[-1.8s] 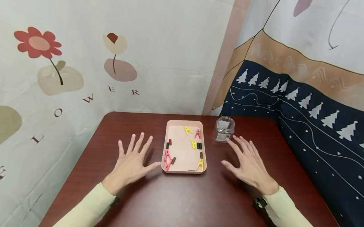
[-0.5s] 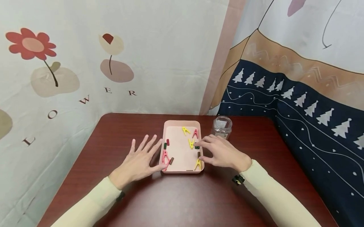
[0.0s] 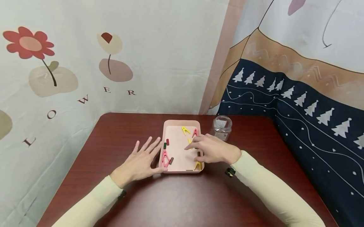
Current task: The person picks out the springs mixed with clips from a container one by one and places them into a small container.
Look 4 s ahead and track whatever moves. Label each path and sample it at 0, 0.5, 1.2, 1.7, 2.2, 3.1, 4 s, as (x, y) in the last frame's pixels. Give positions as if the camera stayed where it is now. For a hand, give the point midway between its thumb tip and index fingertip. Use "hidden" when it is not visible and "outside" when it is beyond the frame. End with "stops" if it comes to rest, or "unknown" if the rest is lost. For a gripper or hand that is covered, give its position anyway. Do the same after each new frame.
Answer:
thin black spring: (189, 170) (189, 170) (187, 167) (185, 165) (185, 158) (196, 143) (217, 124)
right hand: (186, 156) (178, 165) (178, 171) (179, 168) (179, 162) (192, 146) (212, 123)

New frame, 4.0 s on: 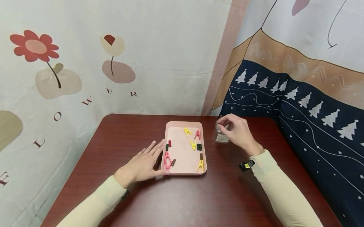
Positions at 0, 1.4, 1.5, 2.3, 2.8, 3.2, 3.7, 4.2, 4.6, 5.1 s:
right hand: (214, 125) (220, 124) (220, 124) (218, 125) (211, 127) (203, 130) (193, 133) (183, 135) (176, 138) (169, 153)

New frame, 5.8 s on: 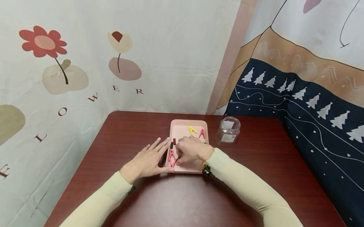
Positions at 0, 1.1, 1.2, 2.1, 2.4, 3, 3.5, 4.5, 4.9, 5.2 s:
brown spring: (178, 159) (185, 149) (186, 147) (205, 134) (214, 128) (230, 122) (231, 123) hidden hidden hidden
right hand: (174, 161) (181, 150) (182, 149) (201, 136) (210, 130) (227, 123) (227, 125) (227, 124) (225, 124) (221, 125)

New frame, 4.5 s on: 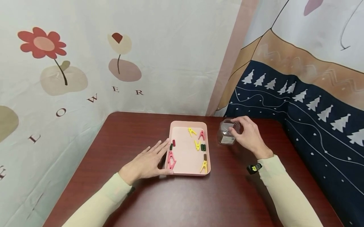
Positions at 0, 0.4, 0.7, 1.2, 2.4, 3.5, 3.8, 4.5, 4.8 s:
right hand: (226, 125) (225, 126) (221, 127) (211, 128) (185, 131) (173, 137) (171, 141) (169, 144) (169, 144)

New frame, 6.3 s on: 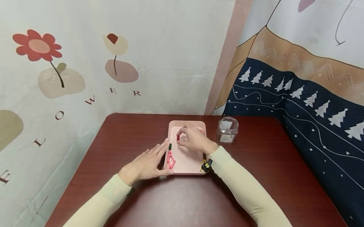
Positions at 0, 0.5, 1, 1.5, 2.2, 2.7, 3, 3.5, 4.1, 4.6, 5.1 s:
red spring: (178, 138) (182, 136) (188, 135) (197, 131) (214, 125) (226, 123) (227, 122) (227, 123) hidden hidden hidden
right hand: (173, 140) (177, 139) (183, 137) (191, 134) (209, 127) (220, 124) stops

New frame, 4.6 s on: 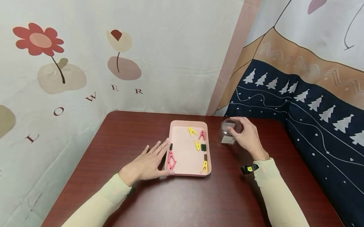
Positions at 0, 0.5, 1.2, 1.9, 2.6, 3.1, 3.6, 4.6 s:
right hand: (225, 123) (224, 123) (210, 125) (189, 133) (175, 139) (168, 145) stops

